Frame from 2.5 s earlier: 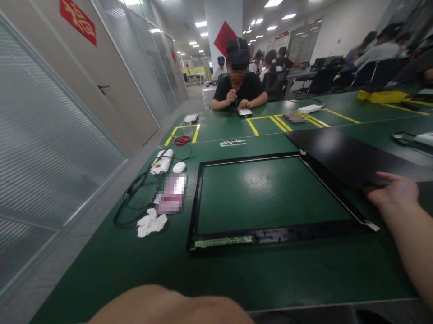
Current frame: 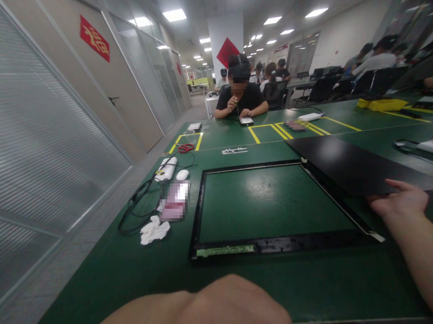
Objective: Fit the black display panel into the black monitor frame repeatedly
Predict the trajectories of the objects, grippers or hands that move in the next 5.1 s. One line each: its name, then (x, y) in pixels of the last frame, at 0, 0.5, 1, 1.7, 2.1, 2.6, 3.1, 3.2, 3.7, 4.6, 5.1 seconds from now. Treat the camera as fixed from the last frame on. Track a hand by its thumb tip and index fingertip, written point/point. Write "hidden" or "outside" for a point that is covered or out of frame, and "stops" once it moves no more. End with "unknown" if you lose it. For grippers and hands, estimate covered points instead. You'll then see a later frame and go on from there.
black display panel: (359, 166) (356, 163) (314, 171) (265, 189) (260, 191) (259, 195) (260, 196) (260, 197) stops
right hand: (385, 183)/(390, 175) (394, 176)/(404, 180) (388, 178)/(392, 174) (343, 185)/(336, 173) (338, 185)/(337, 176) (338, 185)/(339, 180) stops

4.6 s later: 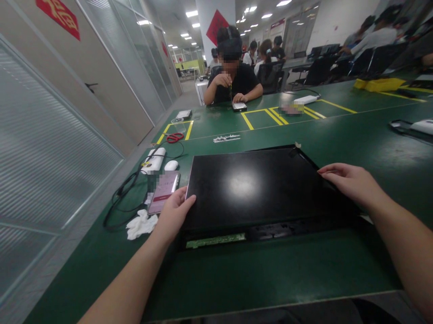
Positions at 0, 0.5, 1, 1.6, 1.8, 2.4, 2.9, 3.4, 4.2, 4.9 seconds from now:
left hand: (200, 197)/(198, 188) (201, 196)/(198, 188) (200, 196)/(198, 187) (200, 197)/(198, 187) (200, 197)/(198, 186) (198, 196)/(197, 183) (197, 199)/(197, 190) (199, 202)/(198, 195) stops

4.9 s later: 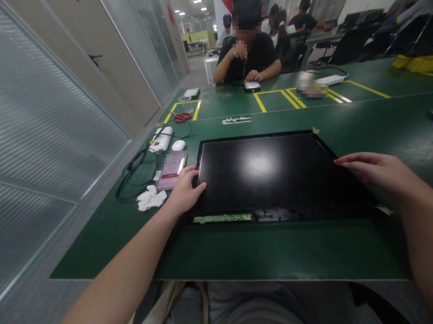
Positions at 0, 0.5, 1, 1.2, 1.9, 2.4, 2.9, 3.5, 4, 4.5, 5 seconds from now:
left hand: (203, 184)/(202, 175) (204, 183)/(202, 171) (206, 185)/(209, 176) (211, 190)/(215, 180) (220, 204)/(229, 205) (215, 206)/(226, 213) (214, 208)/(225, 211) (213, 209)/(230, 216) (211, 209)/(229, 218) (210, 209)/(229, 219) (210, 200)/(225, 202)
right hand: (341, 164)/(338, 164) (342, 165)/(337, 164) (348, 164)/(343, 160) (346, 166)/(340, 163) (346, 173)/(335, 164) (350, 174)/(335, 165) unknown

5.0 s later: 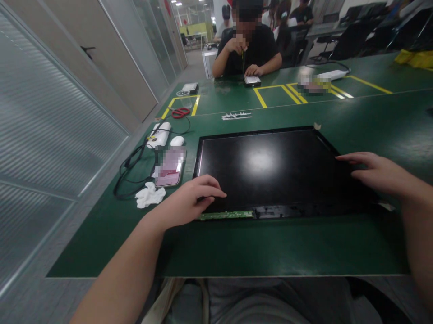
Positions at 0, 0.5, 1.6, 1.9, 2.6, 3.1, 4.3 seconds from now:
left hand: (211, 197)/(226, 198) (196, 183)/(201, 166) (194, 182)/(201, 166) (199, 172)/(193, 155) (200, 168)/(192, 157) (202, 167)/(206, 162) (211, 178)/(207, 158)
right hand: (353, 172)/(336, 160) (352, 172)/(335, 162) (341, 168)/(334, 161) (341, 167)/(335, 161) (342, 168)/(336, 161) (342, 168)/(336, 162) (340, 162)/(339, 157)

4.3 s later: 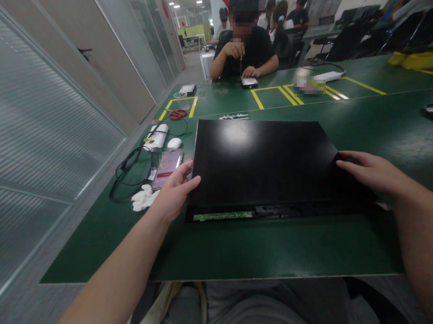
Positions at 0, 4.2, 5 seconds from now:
black display panel: (267, 159) (384, 132) (379, 132)
left hand: (207, 180)/(203, 160) (217, 194)/(217, 174) (226, 208)/(226, 183)
right hand: (336, 162)/(334, 157) outside (414, 150)/(418, 143)

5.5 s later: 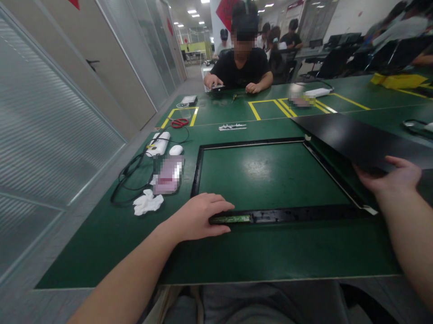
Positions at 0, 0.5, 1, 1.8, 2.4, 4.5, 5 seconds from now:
black display panel: (359, 144) (355, 143) (355, 143) (357, 141) (353, 142) (275, 162) (249, 163)
left hand: (229, 230)/(234, 212) (228, 229)/(234, 215) (228, 229)/(234, 215) (226, 232)/(233, 216) (228, 231)/(233, 217) (187, 172)/(193, 166) (171, 171)/(178, 150)
right hand: (385, 162)/(390, 156) (378, 161)/(385, 154) (376, 162)/(383, 155) (376, 162)/(382, 154) (375, 162)/(382, 154) (356, 160)/(352, 160) unknown

